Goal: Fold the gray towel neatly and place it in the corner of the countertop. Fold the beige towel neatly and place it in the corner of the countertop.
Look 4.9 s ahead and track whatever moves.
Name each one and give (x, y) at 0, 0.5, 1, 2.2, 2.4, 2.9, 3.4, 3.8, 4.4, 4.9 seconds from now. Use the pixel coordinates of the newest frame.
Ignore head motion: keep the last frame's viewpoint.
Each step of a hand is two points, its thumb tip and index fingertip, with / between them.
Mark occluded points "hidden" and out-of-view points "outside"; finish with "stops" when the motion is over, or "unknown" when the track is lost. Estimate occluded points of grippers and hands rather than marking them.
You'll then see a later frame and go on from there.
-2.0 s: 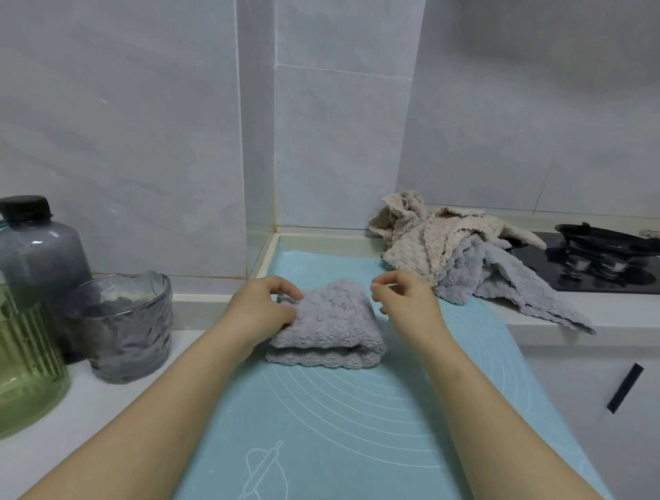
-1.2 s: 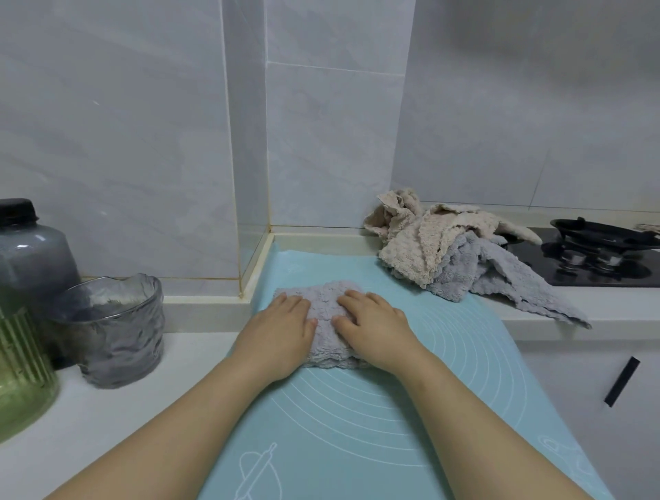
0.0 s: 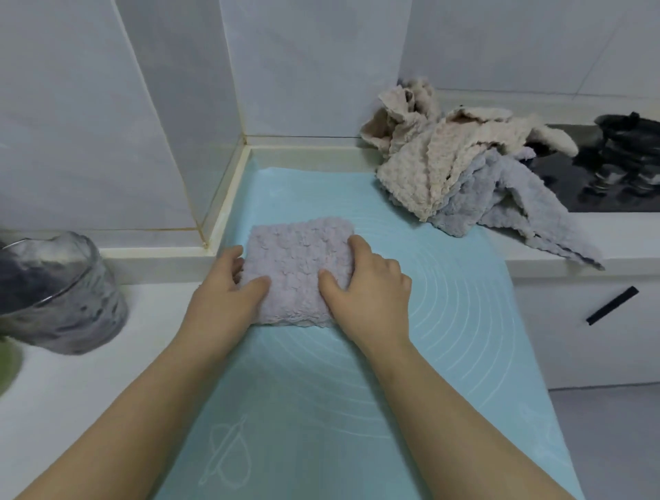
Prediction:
gray waffle-textured towel: (297, 270) (312, 302) (502, 349) outside outside outside outside outside outside outside
left hand: (282, 273)/(257, 236) (287, 290)/(246, 271) (523, 306)/(470, 252) outside outside outside outside outside outside outside
right hand: (325, 264)/(351, 229) (334, 283)/(361, 284) (564, 337)/(540, 345) outside outside outside outside outside outside outside

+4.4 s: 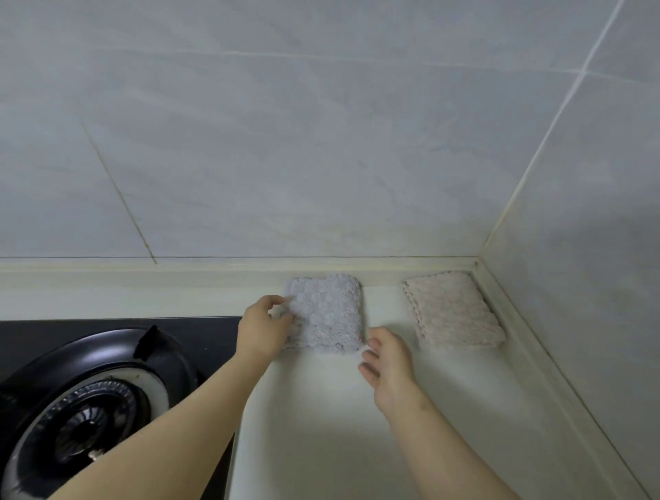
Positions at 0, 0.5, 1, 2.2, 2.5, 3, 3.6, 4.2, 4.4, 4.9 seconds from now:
left hand: (290, 310)/(286, 295) (101, 468)/(109, 456) unknown
right hand: (366, 329)/(365, 328) (187, 441)/(178, 447) unknown

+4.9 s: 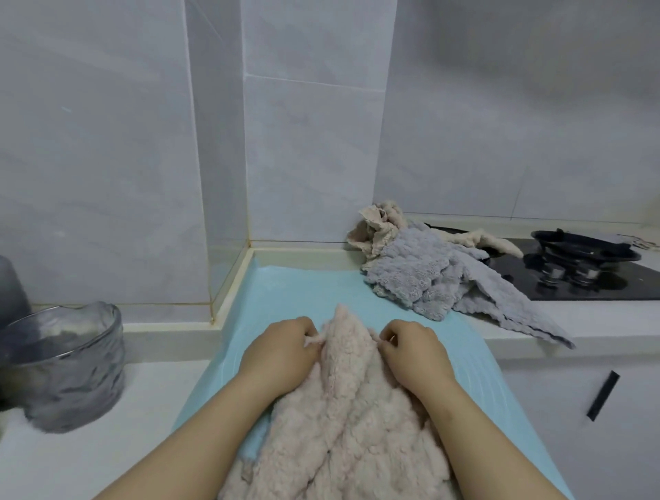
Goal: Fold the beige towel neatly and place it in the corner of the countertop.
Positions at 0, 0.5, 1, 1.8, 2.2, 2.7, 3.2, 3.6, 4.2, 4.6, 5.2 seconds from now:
beige waffle-textured towel: (345, 423) (340, 386) (344, 393) (350, 418) (348, 444) (348, 396) (348, 367) (350, 369) (360, 364) (359, 363) (359, 357)
left hand: (314, 331)/(314, 338) (250, 318)/(262, 295) (277, 351)/(284, 364) outside/(243, 490) outside (239, 357)/(230, 361) (252, 325)/(264, 320) (260, 326)/(274, 317) (278, 302)/(283, 290) (268, 315)/(273, 304) (281, 305)/(285, 305)
right hand: (383, 330)/(380, 334) (401, 291)/(395, 294) (404, 385)/(398, 379) (458, 471)/(421, 437) outside (454, 355)/(484, 379) (419, 332)/(429, 346) (415, 335)/(428, 346) (456, 318)/(452, 323) (444, 327)/(445, 322) (442, 317)/(447, 312)

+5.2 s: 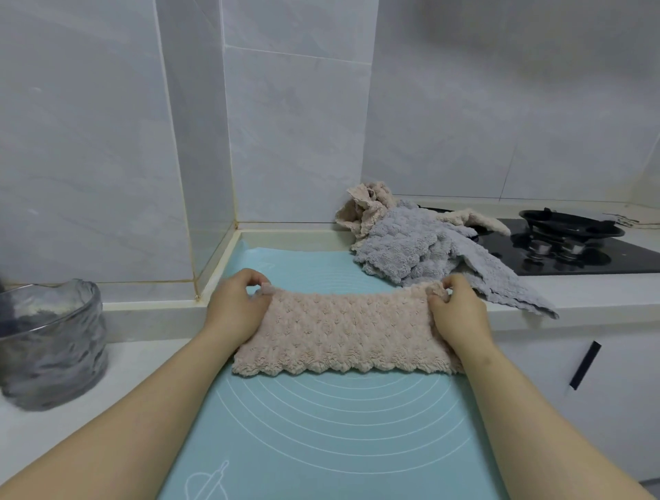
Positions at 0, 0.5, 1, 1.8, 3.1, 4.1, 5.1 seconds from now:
beige waffle-textured towel: (348, 332) (362, 334) (356, 333) (303, 332) (297, 334) (399, 256) outside
left hand: (269, 282)/(272, 282) (346, 336)/(351, 302) (344, 343)/(348, 303) (288, 319)/(285, 288) (285, 323)/(285, 298) (366, 287)/(349, 259) outside
right hand: (429, 291)/(434, 286) (428, 318)/(443, 294) (437, 307)/(434, 275) (346, 265)/(338, 268) (312, 314)/(317, 298) (425, 292)/(437, 278) outside

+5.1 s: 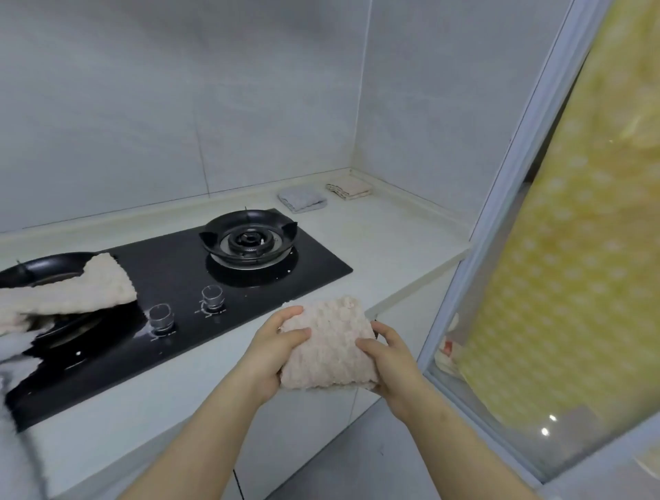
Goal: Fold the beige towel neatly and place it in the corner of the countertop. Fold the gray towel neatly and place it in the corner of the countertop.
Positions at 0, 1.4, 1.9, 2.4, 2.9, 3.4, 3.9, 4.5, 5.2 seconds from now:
beige waffle-textured towel: (326, 345) (398, 190) (403, 186) (403, 181) hidden hidden hidden hidden hidden
left hand: (312, 322)/(309, 301) (380, 208)/(372, 199) (388, 200)/(374, 194) (322, 211)/(319, 206) (124, 455)/(116, 437) outside outside unknown
right hand: (358, 335)/(362, 315) (403, 210)/(402, 208) (403, 209)/(404, 208) (338, 211)/(336, 207) (148, 426)/(131, 433) outside outside unknown

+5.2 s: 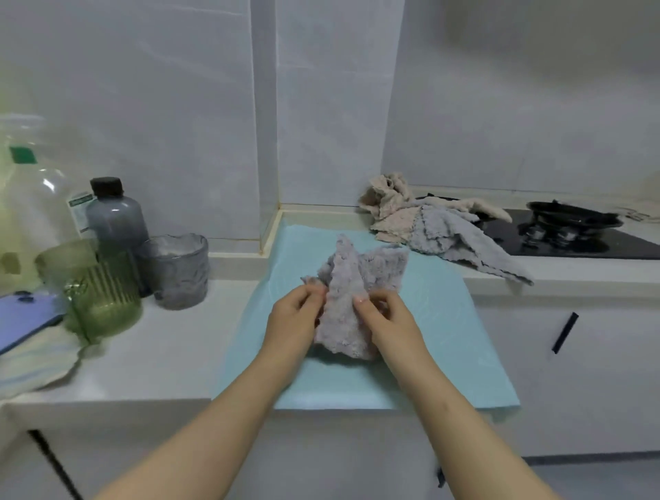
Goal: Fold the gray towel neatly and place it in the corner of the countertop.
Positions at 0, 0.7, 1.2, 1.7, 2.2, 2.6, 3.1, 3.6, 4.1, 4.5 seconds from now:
gray fluffy towel: (351, 297) (336, 313) (337, 292) (334, 318) (343, 314) (348, 320) (346, 307) (350, 310) (352, 300) (353, 293)
left hand: (322, 287)/(335, 292) (325, 324)/(331, 289) (271, 297)/(277, 286) (329, 293)/(330, 277) (276, 251)/(279, 259) (300, 254)/(295, 222) (288, 232)/(300, 206) (318, 272)/(329, 254) (321, 361)/(322, 332) (299, 316)/(306, 299)
right hand: (352, 295)/(352, 295) (342, 304)/(347, 291) (386, 274)/(388, 272) (366, 285)/(380, 253) (432, 294)/(415, 274) (401, 250)/(396, 241) (394, 236)/(392, 239) (383, 278)/(380, 264) (387, 337)/(383, 325) (410, 325)/(395, 319)

